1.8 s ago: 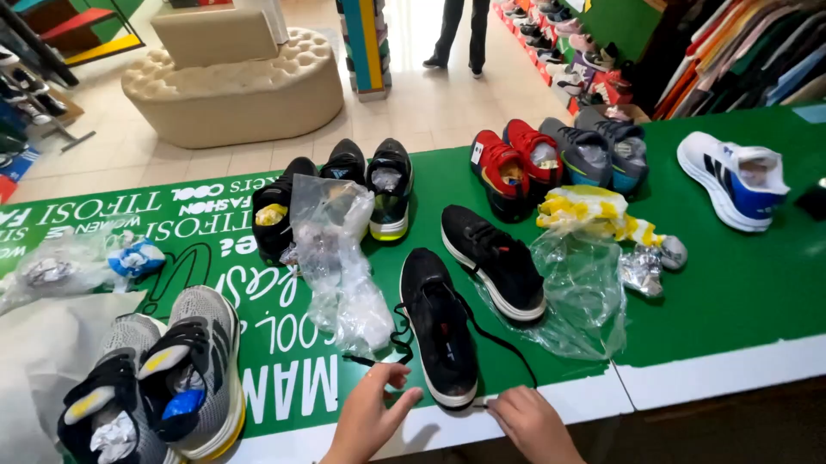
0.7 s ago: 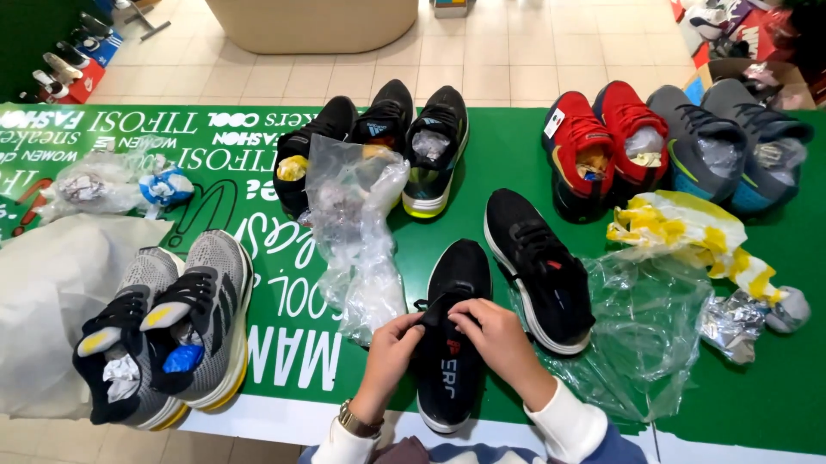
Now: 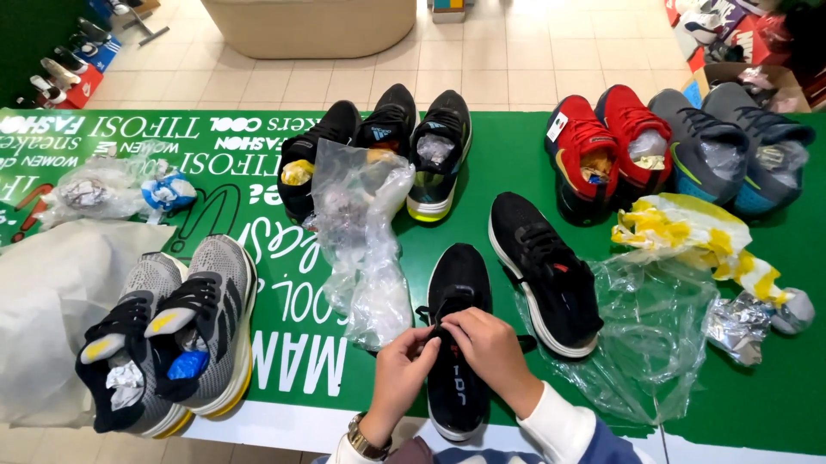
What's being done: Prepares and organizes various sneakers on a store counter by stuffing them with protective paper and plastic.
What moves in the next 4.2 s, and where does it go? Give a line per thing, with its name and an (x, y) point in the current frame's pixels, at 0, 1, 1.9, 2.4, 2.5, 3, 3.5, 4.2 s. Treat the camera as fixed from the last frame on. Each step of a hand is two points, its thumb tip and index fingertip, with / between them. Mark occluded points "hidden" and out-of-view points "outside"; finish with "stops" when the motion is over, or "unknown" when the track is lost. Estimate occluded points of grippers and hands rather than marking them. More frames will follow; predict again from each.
black shoelace: (441, 322) (447, 314) (375, 333) (391, 343) (391, 343) (431, 317) (430, 315) (436, 314)
left hand: (437, 342)/(437, 332) (435, 325)/(435, 316) (186, 376)/(188, 370) (241, 361)/(219, 352) (323, 348)/(309, 330) (425, 338)/(424, 327) (421, 321)/(416, 305) (423, 328)/(415, 333)
right hand: (448, 327)/(450, 321) (452, 322)/(453, 314) (478, 349)/(491, 283) (469, 340)/(485, 286) (470, 335)/(478, 290) (475, 318)/(475, 306) (466, 343)/(465, 291) (474, 340)/(474, 288)

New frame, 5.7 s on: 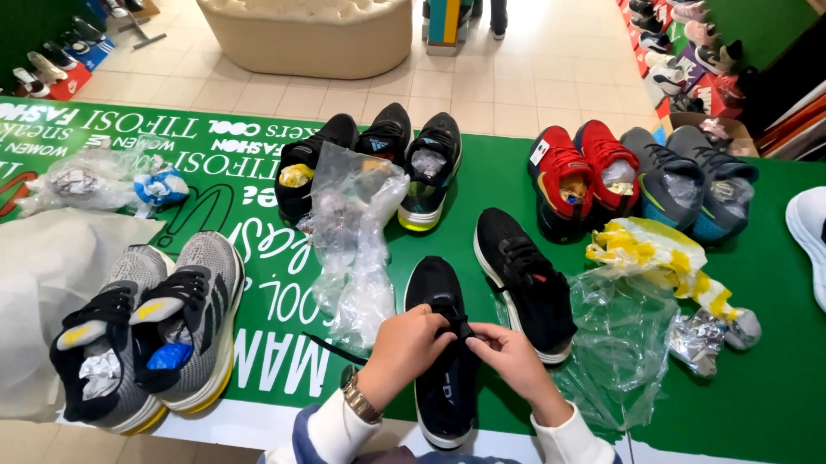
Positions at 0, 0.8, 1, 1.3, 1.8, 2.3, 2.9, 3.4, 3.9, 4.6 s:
black shoelace: (452, 322) (453, 324) (453, 326) (455, 327) (461, 328) (464, 325) (471, 324) (519, 329) (548, 341) (470, 338)
left hand: (452, 337)/(446, 330) (447, 331)/(446, 326) (449, 332)/(448, 327) (449, 333)/(445, 328) (452, 329)/(447, 328) (458, 330)/(451, 328) (443, 350)/(446, 320) (428, 344)/(416, 303) (429, 345)/(414, 304) (431, 354)/(421, 343)
right hand: (471, 343)/(462, 327) (464, 341)/(466, 322) (465, 341)/(466, 329) (463, 336)/(467, 319) (474, 346)/(472, 331) (478, 336)/(471, 323) (490, 326)/(491, 320) (675, 332)/(670, 329) (784, 375)/(768, 375) (504, 359)/(503, 328)

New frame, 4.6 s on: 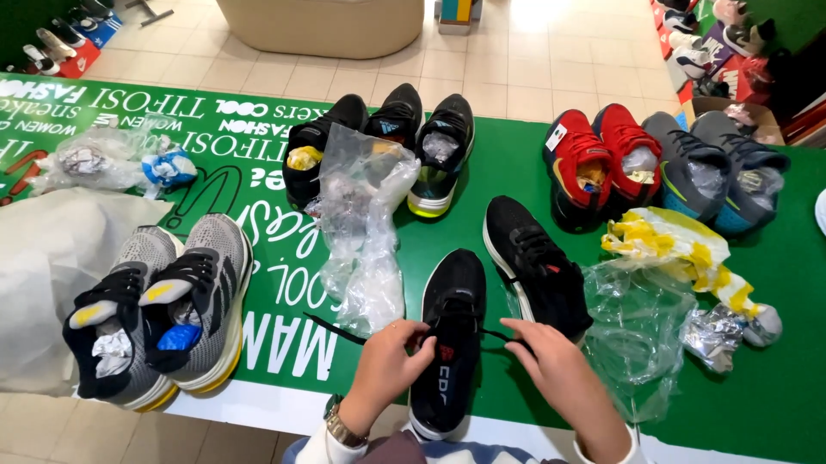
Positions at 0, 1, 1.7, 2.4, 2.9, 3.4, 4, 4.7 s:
black sneaker with white sole: (448, 343) (448, 342) (443, 335) (443, 336) (464, 346) (476, 364) (483, 378) (455, 367)
black shoelace: (475, 327) (432, 327) (423, 324) (437, 325) (444, 361) (446, 361) (440, 356) (440, 338)
left hand: (435, 342)/(425, 331) (423, 343)/(425, 335) (439, 361)/(437, 340) (431, 348)/(423, 332) (434, 382)/(438, 376) (443, 396)/(450, 387) (453, 397)/(457, 374) (434, 357)/(433, 342)
right hand: (509, 349)/(509, 318) (443, 338)/(444, 331) (453, 333)/(452, 325) (464, 336)/(462, 326) (491, 371)/(484, 357) (488, 395)/(463, 379) (476, 378)/(468, 368) (457, 345)/(455, 335)

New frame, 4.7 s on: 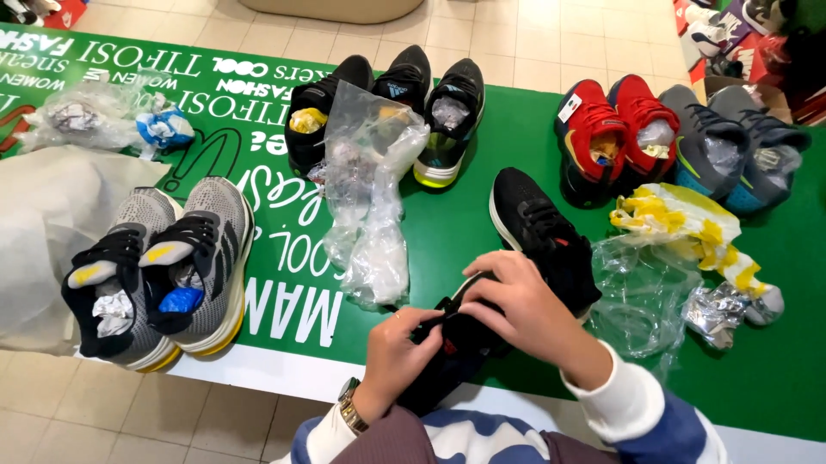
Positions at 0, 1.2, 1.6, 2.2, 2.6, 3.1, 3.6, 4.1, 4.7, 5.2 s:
black sneaker with white sole: (462, 338) (457, 318) (456, 318) (452, 314) stops
black shoelace: (449, 308) (447, 338) (457, 304) (457, 295) (440, 291) (436, 293) (425, 294) (466, 299) stops
left hand: (441, 327)/(441, 313) (431, 313)/(430, 298) (434, 312)/(432, 297) (426, 318)/(437, 301) (446, 361)/(448, 358) (422, 311)/(418, 286) (390, 309)/(386, 308) (441, 307)/(450, 293) (459, 309)/(459, 303) (463, 308)/(458, 302)
right hand: (467, 316)/(464, 306) outside (477, 315)/(479, 313) (470, 342)/(489, 342) (478, 341)/(484, 323) (476, 339)/(488, 305) (493, 304)/(489, 281) (478, 325)/(479, 309) (486, 332)/(476, 315) (484, 332)/(476, 317)

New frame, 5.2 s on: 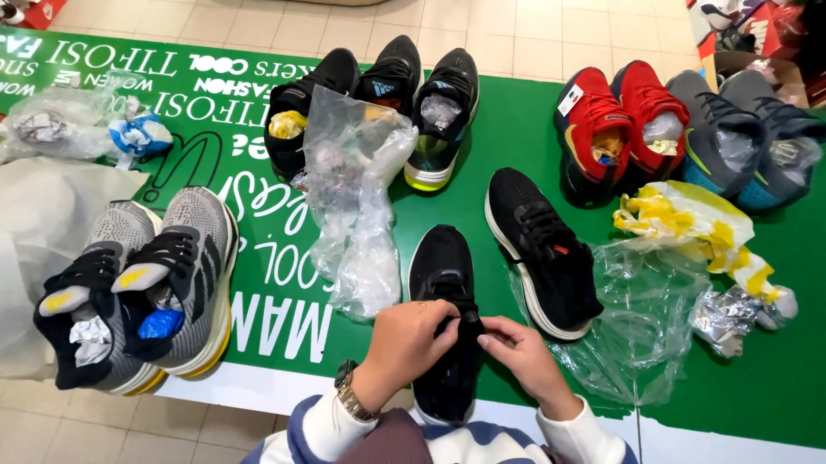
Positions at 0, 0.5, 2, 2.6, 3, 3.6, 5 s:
black sneaker with white sole: (444, 325) (444, 327) hidden hidden (441, 280) (438, 314) (436, 309)
black shoelace: (465, 313) (471, 310) hidden hidden (459, 296) (523, 316) (391, 298)

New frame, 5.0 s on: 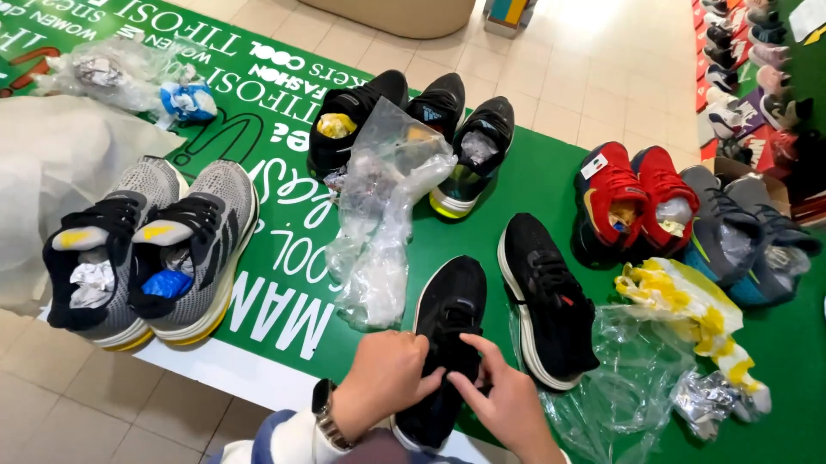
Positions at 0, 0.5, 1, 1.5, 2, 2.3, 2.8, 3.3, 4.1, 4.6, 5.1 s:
black sneaker with white sole: (441, 348) (462, 354) (461, 361) (440, 357) (448, 354) (446, 361) (438, 363) (434, 366) (449, 383) stops
black shoelace: (452, 330) (522, 432) (522, 432) (516, 448) (506, 406) (501, 430) (432, 461) outside (442, 403) (438, 381) (438, 392)
left hand: (444, 374)/(414, 361) (431, 395)/(416, 389) (418, 388)/(414, 377) (402, 376)/(392, 375) (409, 385)/(405, 373) (416, 396)/(415, 387) (420, 407)/(419, 400) (424, 409)/(423, 400) (427, 369)/(417, 357) (422, 365)/(417, 355) (430, 374)/(422, 358)
right hand: (454, 380)/(467, 333) (478, 433)/(481, 397) (552, 423)/(519, 406) (531, 435)/(532, 418) (550, 423)/(557, 414) (524, 415)/(529, 362) (465, 386)/(455, 370) (465, 399)/(443, 382) (448, 362)/(431, 345) (441, 357)/(433, 350) (443, 364)/(434, 352)

